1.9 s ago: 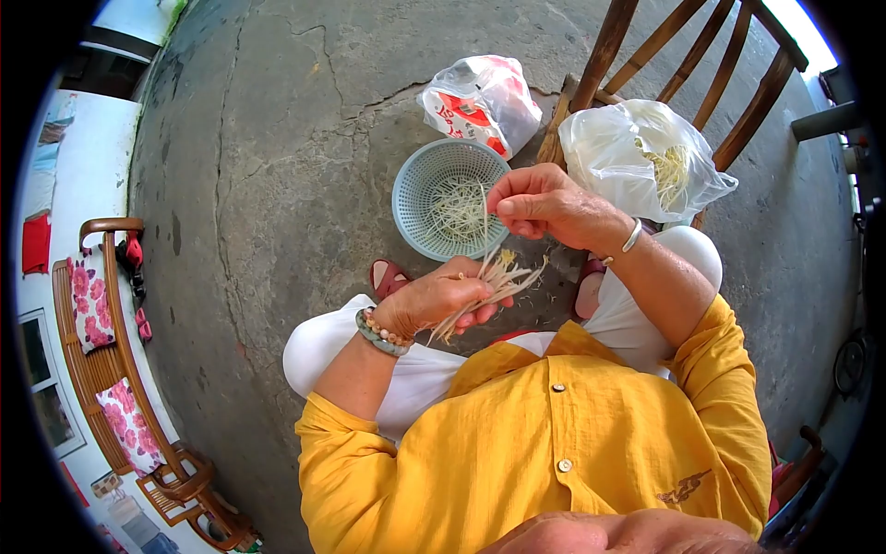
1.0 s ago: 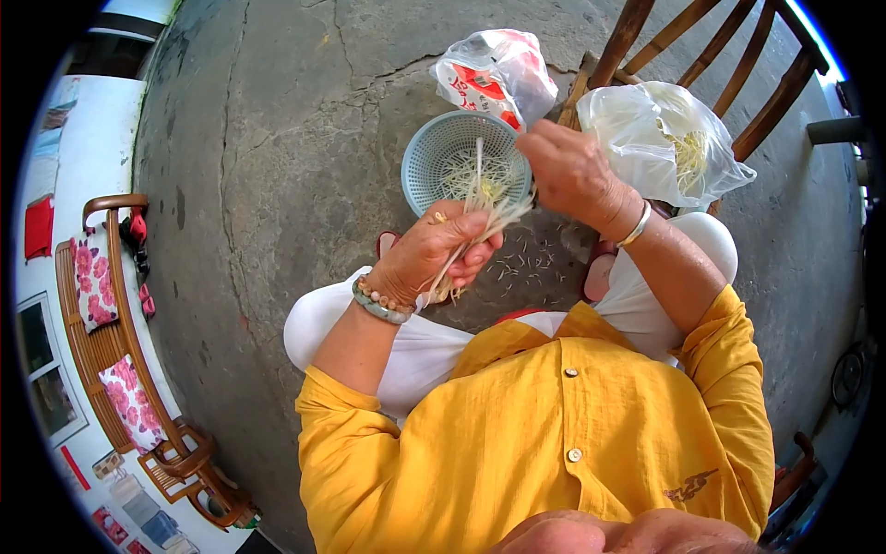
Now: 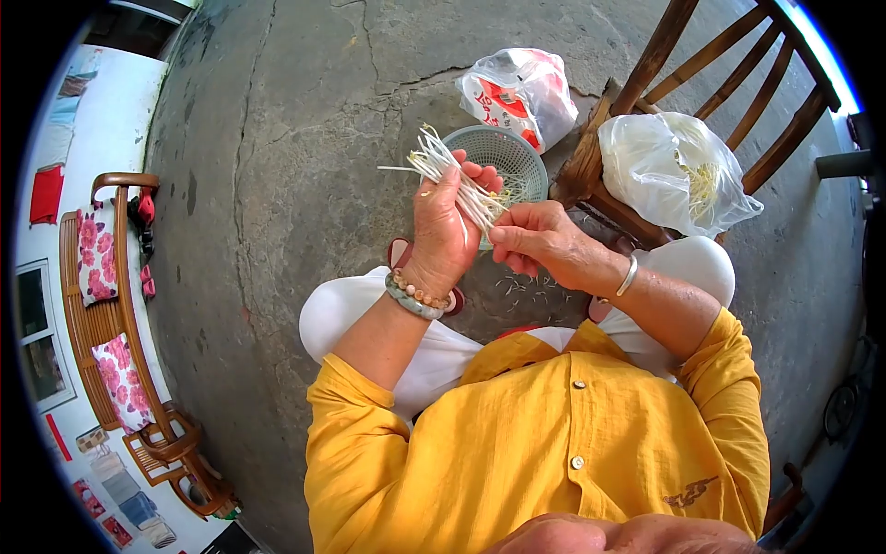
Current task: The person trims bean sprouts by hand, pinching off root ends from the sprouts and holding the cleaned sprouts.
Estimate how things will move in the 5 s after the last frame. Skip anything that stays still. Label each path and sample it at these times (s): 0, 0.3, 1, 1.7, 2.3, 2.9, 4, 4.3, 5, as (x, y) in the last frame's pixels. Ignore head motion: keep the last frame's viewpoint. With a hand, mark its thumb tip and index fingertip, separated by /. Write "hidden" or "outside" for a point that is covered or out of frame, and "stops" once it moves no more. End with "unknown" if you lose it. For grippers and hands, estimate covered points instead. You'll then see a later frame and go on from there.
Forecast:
bunch of bean sprouts: (457, 183) (464, 184) (458, 190) (463, 170) (434, 191) (464, 202) (471, 200) (481, 205) (468, 201)
left hand: (449, 164)/(460, 155) (456, 165)/(468, 157) (447, 167)/(459, 161) (456, 156)/(464, 144) (412, 171)/(426, 159) (453, 182)/(463, 166) (461, 183)/(472, 171) (481, 191)/(489, 176) (461, 185)/(473, 168)
right hand: (495, 232)/(495, 247) (512, 222)/(509, 240) (531, 199)/(521, 214) (489, 230)/(492, 243) (528, 308)/(519, 289) (519, 230)/(522, 234) (521, 220)/(521, 210) (528, 210)/(530, 208) (541, 202)/(538, 210)

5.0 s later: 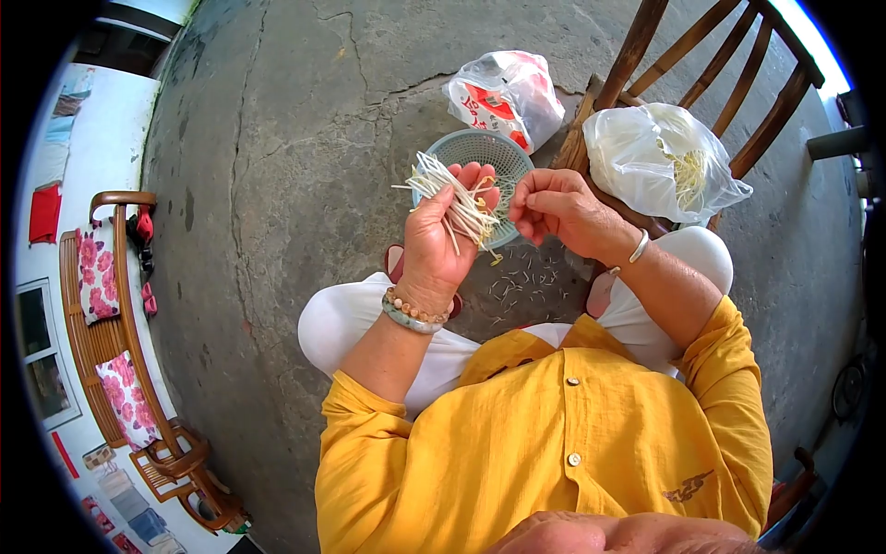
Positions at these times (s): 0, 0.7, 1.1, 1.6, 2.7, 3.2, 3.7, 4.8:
left hand: (446, 185)/(458, 168) (455, 184)/(464, 162) (462, 187)/(467, 175) (468, 186)/(472, 175) (452, 201)/(455, 156) (450, 206)/(457, 152) stops
right hand: (524, 197)/(522, 205) (509, 208)/(507, 219) (522, 194)/(526, 193) (518, 190)/(523, 185) (528, 198)/(521, 207) (528, 227)/(506, 229) (537, 214)/(524, 223) (513, 200)/(513, 217)

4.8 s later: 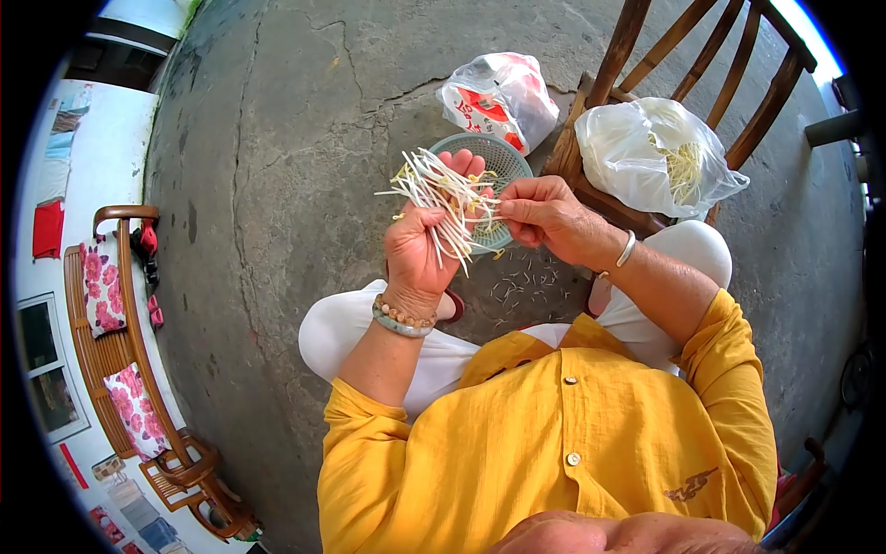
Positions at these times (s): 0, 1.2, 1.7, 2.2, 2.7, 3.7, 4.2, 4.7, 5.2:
bunch of bean sprouts: (443, 198) (438, 199) (432, 197) (440, 198) (412, 195) (410, 196) (432, 201) (438, 203) (440, 202)
left hand: (441, 213)/(447, 155) (425, 212)/(444, 158) (408, 200)/(434, 157) (397, 194)/(447, 159) (365, 191)/(414, 154) (418, 204)/(413, 159) (441, 208)/(440, 164) (446, 206)/(450, 174) (441, 202)/(443, 171)
right hand: (502, 203)/(503, 220) (522, 179)/(514, 190) (499, 228)/(493, 243) (479, 261)/(478, 269) (493, 268)/(496, 277) (555, 197)/(553, 206) (508, 227)/(512, 231) (506, 224)/(503, 226) (520, 193)/(515, 202)

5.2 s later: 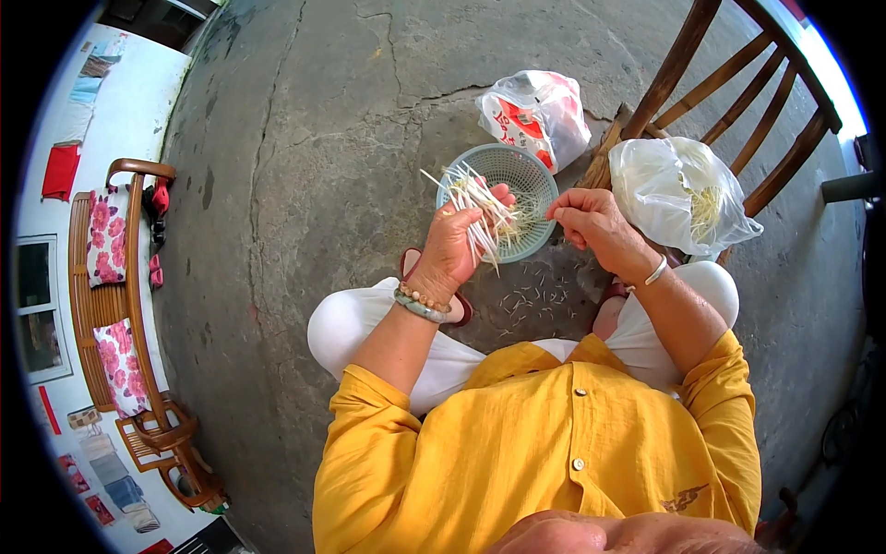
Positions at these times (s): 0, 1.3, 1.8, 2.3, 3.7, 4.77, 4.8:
left hand: (479, 208)/(484, 178) (459, 189)/(484, 173) (448, 184)/(479, 173) (472, 181)/(475, 180) (360, 449)/(361, 406) (705, 226)/(704, 192) (711, 230)/(713, 190)

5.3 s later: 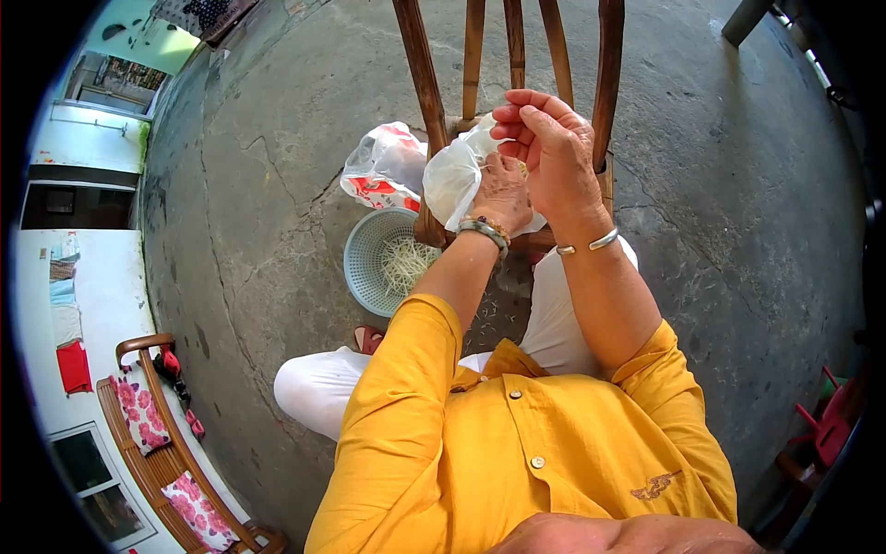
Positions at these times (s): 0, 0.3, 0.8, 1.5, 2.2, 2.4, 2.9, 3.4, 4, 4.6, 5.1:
bunch of yellow-tipped bean sprouts: hidden hidden hidden hidden hidden (496, 171) (491, 171) (489, 172) (488, 174) (467, 140) (466, 117)
left hand: (524, 190)/(509, 157) (515, 181)/(507, 169) (504, 204)/(477, 165) (495, 183)/(488, 172) (507, 197)/(487, 177) (489, 188)/(478, 178) (480, 188)/(480, 179) (476, 195)/(475, 191) (478, 192)/(476, 191) (485, 163)/(492, 165) (490, 142)/(497, 143)
right hand: (527, 105)/(509, 96) (538, 105)/(519, 95) (537, 106)/(514, 97) (536, 106)/(516, 97) (530, 106)/(511, 99) (539, 106)/(518, 98) (540, 105)/(520, 98) (530, 108)/(516, 106) (526, 112)/(514, 107) (531, 107)/(516, 115) (555, 108)/(540, 109)

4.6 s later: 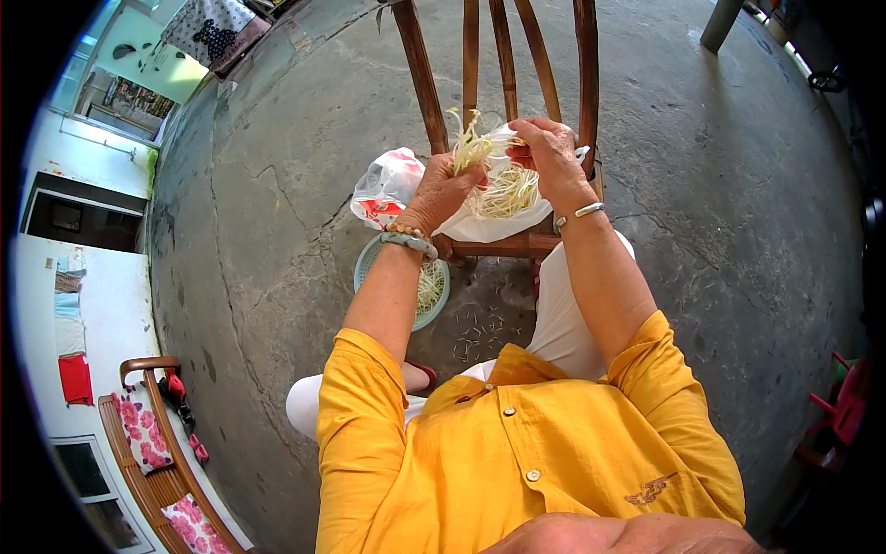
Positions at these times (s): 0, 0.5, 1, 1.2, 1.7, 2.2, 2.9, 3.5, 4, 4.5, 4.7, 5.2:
bunch of yellow-tipped bean sprouts: (469, 150) (468, 126) (425, 125) (364, 162) (298, 267) (300, 281) (297, 283) (289, 287) (290, 287) (289, 289) (296, 288) (297, 288)
left hand: (485, 168)/(491, 171) (488, 145)/(494, 147) (446, 134)/(463, 131) (381, 169)/(401, 161) (309, 270)/(320, 262) (310, 281)/(315, 275) (307, 283)/(318, 279) (296, 292)/(309, 291) (296, 285)/(309, 271) (296, 296)/(311, 291) (302, 295)/(318, 288) (303, 291)/(316, 282)
right hand: (521, 118)/(509, 127) (542, 117)/(529, 121) (521, 125)/(508, 131) (475, 146)/(463, 155) (362, 252)/(354, 243) (331, 286)/(331, 281) (336, 285)/(336, 292) (341, 244)/(335, 243) (338, 262)/(338, 266) (352, 257)/(350, 261) (348, 253)/(345, 259) (341, 276)/(344, 283)

